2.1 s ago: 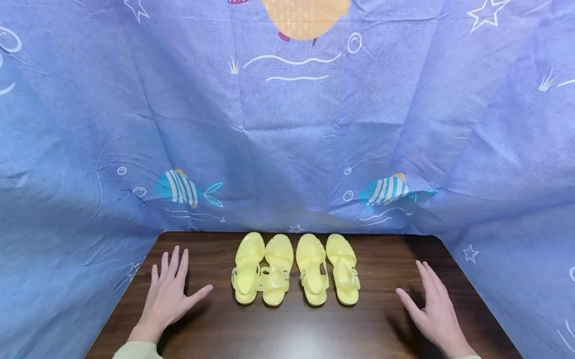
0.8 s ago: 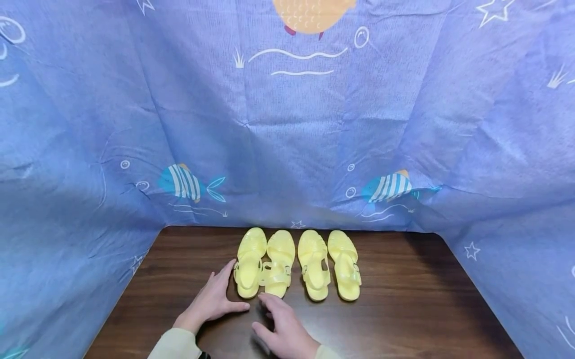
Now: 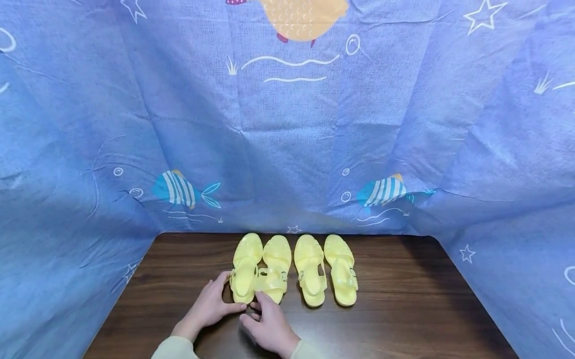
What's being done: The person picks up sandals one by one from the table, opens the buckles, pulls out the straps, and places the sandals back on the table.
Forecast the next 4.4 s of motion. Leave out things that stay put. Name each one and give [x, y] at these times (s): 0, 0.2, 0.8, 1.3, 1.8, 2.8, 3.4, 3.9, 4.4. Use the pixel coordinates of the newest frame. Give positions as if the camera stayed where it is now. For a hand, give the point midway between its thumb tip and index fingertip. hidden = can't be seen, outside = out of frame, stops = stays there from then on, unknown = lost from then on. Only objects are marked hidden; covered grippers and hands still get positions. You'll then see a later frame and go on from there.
yellow jelly sandal: [246, 267] [246, 268] [242, 275] [237, 288] [233, 301] [233, 302] [231, 310] stops
left hand: [240, 291] [238, 291] [235, 300] [229, 317] [221, 333] [218, 321] [216, 330] [216, 332] [217, 325]
right hand: [245, 306] [244, 307] [244, 313] [239, 332] [239, 338] [240, 336] [233, 346] [240, 349] [235, 312]

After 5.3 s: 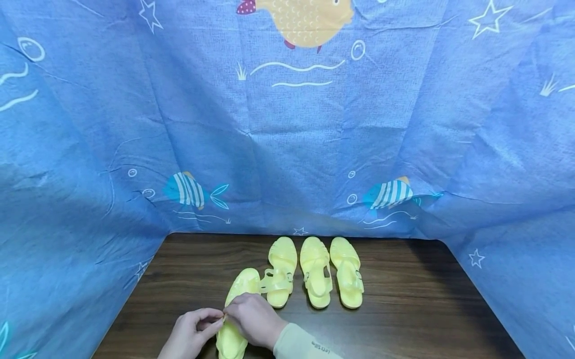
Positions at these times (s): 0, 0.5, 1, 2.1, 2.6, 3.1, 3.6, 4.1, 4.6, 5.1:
left hand: [222, 324] [218, 332] stops
right hand: [224, 320] [217, 324] [216, 326] [225, 330] [225, 329] [226, 329] [226, 331] stops

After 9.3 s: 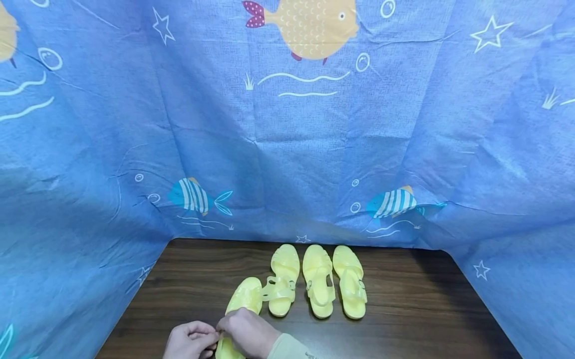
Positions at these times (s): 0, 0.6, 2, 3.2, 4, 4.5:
left hand: [216, 340] [216, 339] [227, 331] stops

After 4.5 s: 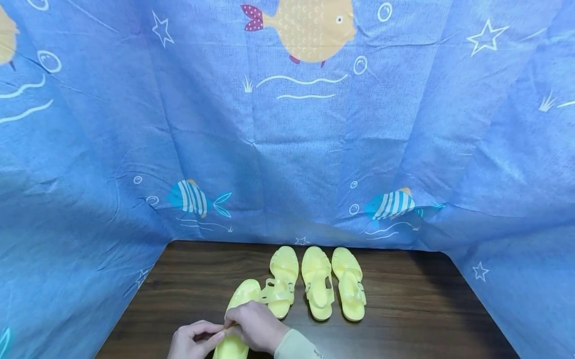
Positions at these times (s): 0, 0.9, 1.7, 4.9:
right hand: [223, 334] [220, 332] [224, 340] [239, 358]

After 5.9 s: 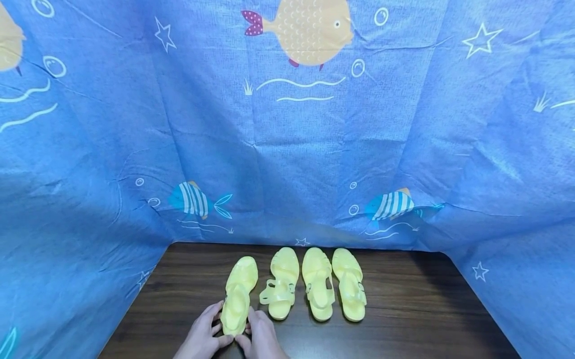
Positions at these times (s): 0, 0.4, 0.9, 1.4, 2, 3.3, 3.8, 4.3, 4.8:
yellow jelly sandal: [239, 294] [240, 287] [243, 280] stops
yellow jelly sandal: [283, 283] [283, 283] [283, 283] [283, 283] [283, 283] [281, 287] [279, 301] [278, 310] [277, 318]
left hand: [227, 324] [233, 316] [235, 305] [236, 331] [259, 319] [272, 310] [269, 326] unknown
right hand: [235, 330] [240, 321] [241, 315] [248, 340] [286, 322] [285, 313] [284, 329] unknown

